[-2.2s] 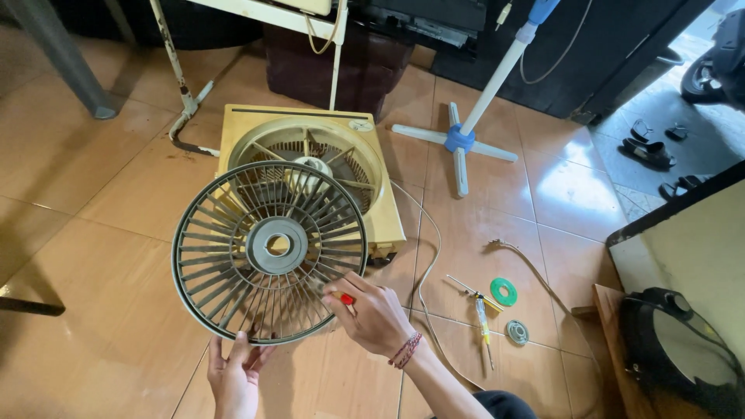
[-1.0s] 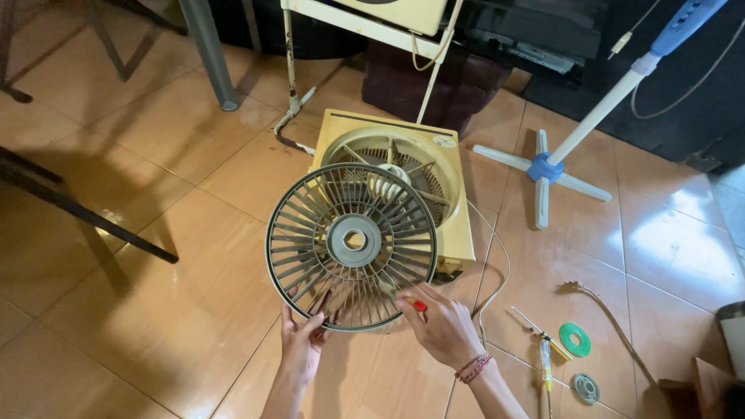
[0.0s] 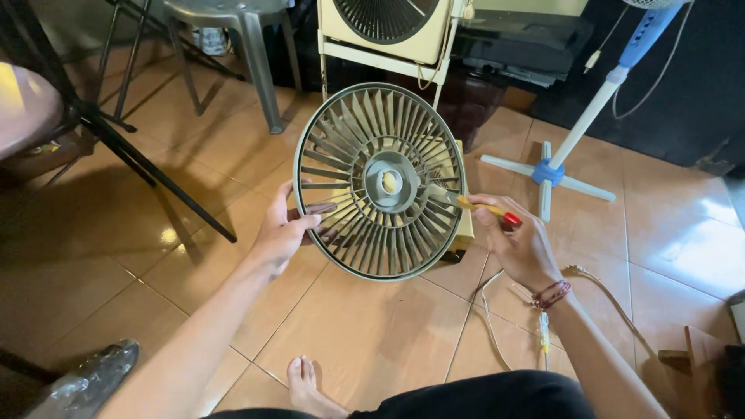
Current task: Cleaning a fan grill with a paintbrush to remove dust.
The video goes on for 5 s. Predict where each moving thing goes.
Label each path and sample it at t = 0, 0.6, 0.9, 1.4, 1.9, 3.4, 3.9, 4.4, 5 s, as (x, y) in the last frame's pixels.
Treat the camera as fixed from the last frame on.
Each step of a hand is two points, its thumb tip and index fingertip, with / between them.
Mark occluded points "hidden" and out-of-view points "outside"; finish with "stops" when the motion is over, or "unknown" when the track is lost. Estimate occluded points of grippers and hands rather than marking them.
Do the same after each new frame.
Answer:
round gray fan grill: (387, 183) (406, 168) (420, 178) (416, 185) (428, 184) (418, 213) (429, 214) (433, 217) (435, 224)
paintbrush with red-tipped wooden handle: (473, 205) (487, 192) (492, 168) (492, 169) (483, 161) (467, 193) (461, 173) (462, 180) (449, 192)
left hand: (324, 215)/(311, 176) (339, 216)/(325, 184) (365, 219)/(351, 185) (372, 233)/(354, 198) (381, 232)/(362, 199) (349, 240)/(340, 211) (363, 237)/(356, 204) (367, 237)/(361, 205) (364, 241)/(355, 218)
right hand: (481, 209)/(471, 203) (499, 190)/(483, 190) (507, 172)/(490, 165) (502, 171)/(487, 165) (494, 162)/(479, 160) (473, 185)/(460, 193) (467, 170)/(453, 174) (463, 165)/(456, 183) (445, 191)/(440, 195)

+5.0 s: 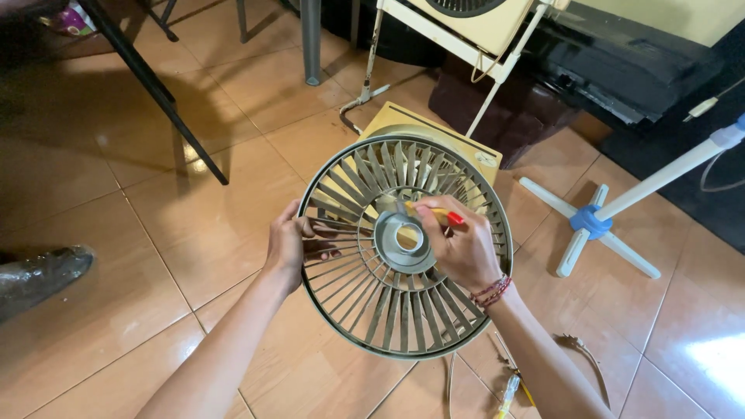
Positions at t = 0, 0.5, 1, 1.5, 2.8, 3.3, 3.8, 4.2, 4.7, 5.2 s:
round gray fan grill: (406, 241) (408, 245) (406, 250) (405, 250) (406, 248) (403, 248) (399, 239) (399, 234) (396, 215) (395, 204)
paintbrush with red-tipped wooden handle: (426, 212) (422, 213) (421, 206) (421, 213) (413, 223) (402, 229) (412, 213) (418, 224) (416, 227) (432, 208)
left hand: (313, 235)/(319, 203) (315, 235)/(321, 204) (315, 240)/(310, 211) (316, 240)/(319, 209) (315, 239)/(316, 209) (313, 242)/(312, 212) (310, 238)/(308, 207) (312, 236)/(313, 202) (308, 233)/(305, 200) (309, 232)/(303, 203)
right hand: (420, 210)/(414, 212) (425, 210)/(418, 213) (426, 206)/(419, 207) (425, 210)/(417, 212) (419, 209)/(412, 220) (401, 223)/(398, 229) (418, 212)/(408, 214) (428, 213)/(416, 224) (427, 211)/(414, 227) (445, 200)/(429, 208)

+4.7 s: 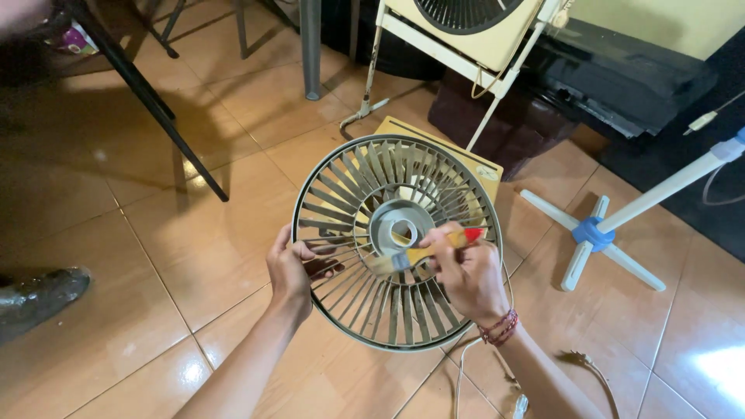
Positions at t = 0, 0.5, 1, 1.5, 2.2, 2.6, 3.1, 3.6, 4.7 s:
round gray fan grill: (400, 235) (399, 224) (405, 226) (407, 233) (397, 227) (393, 223) (379, 212) stops
paintbrush with red-tipped wooden handle: (424, 251) (439, 232) (435, 249) (442, 245) (456, 228) (444, 235) (442, 249) (420, 267) (428, 272)
right hand: (434, 235)/(421, 251) (452, 224)/(436, 231) (443, 227)/(432, 254) (452, 216)/(446, 243) (470, 214)/(463, 229) (439, 236)/(441, 231) (441, 252)/(437, 242) (414, 270)/(409, 266) (400, 283)/(404, 285)

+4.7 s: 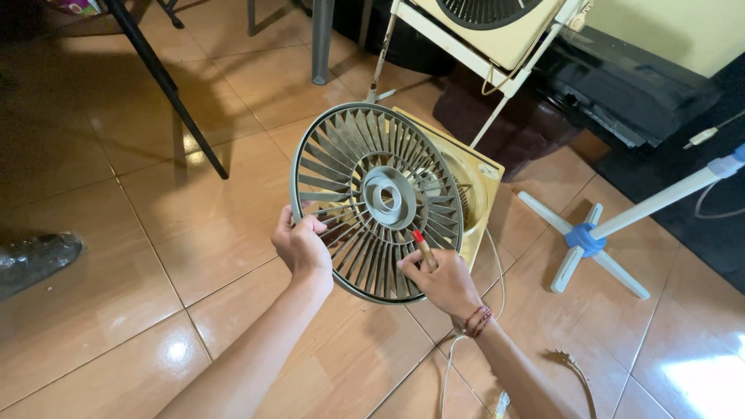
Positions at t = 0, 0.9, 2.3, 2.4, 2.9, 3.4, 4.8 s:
paintbrush with red-tipped wooden handle: (430, 261) (468, 273) (458, 272) (460, 269) (452, 270) (463, 264) (448, 270)
right hand: (401, 270)/(405, 273) (460, 242)/(451, 242) (419, 252)/(417, 245) (422, 254)/(421, 246) (417, 259)/(415, 252) (422, 257)/(425, 243) (414, 263)/(414, 260)

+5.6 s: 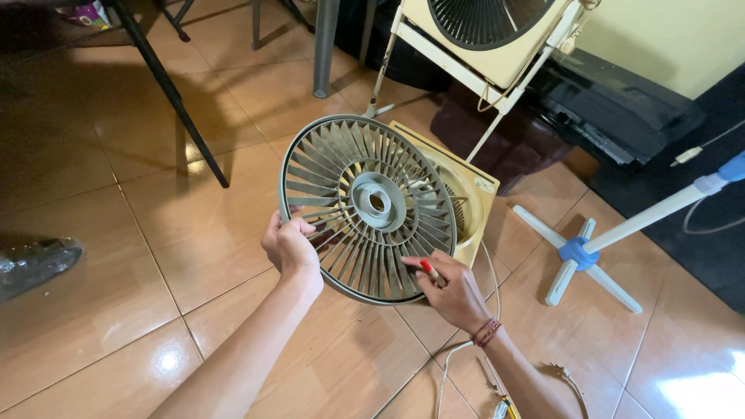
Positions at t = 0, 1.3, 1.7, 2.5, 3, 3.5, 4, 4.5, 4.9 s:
paintbrush with red-tipped wooden handle: (440, 284) (429, 288) (430, 288) (466, 285) (455, 290) (430, 285) (424, 286) (458, 289) (459, 287)
right hand: (420, 275)/(403, 259) (419, 282)/(402, 274) (417, 286)/(399, 277) (440, 261)/(428, 241) (417, 279)/(410, 258) (410, 292)/(394, 265) (412, 293)/(391, 269) (433, 263)/(423, 246) (452, 241)/(444, 255)

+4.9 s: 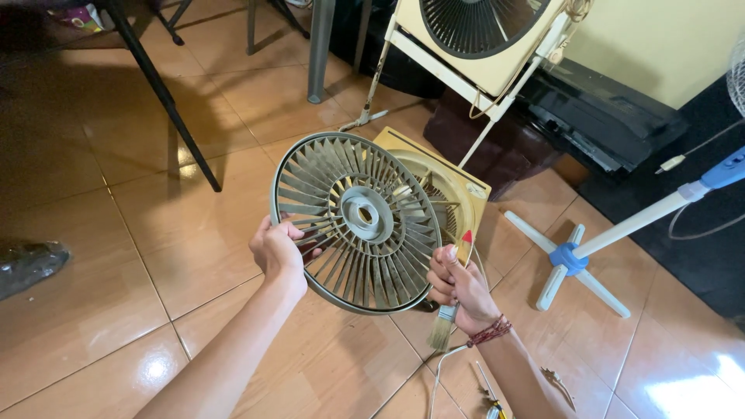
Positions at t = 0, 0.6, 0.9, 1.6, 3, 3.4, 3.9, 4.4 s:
round gray fan grill: (362, 218) (364, 215) (366, 215) (374, 213) (393, 241) (388, 237) (394, 238) (394, 227)
paintbrush with red-tipped wooden handle: (452, 291) (453, 284) (457, 281) (462, 265) (423, 245) (428, 246) (448, 246) (438, 246)
left hand: (298, 232)/(294, 215) (297, 232)/(292, 212) (299, 233)/(294, 214) (297, 236)/(293, 209) (325, 239)/(327, 209) (316, 238)/(319, 209) (324, 239)/(328, 206) (318, 236)/(320, 205)
right hand: (445, 246)/(437, 260) (448, 238)/(441, 254) (462, 226)/(451, 256) (483, 222)/(462, 239) (429, 243)/(409, 243) (433, 239)/(415, 245) (443, 233)/(438, 250) (443, 238)/(431, 250)

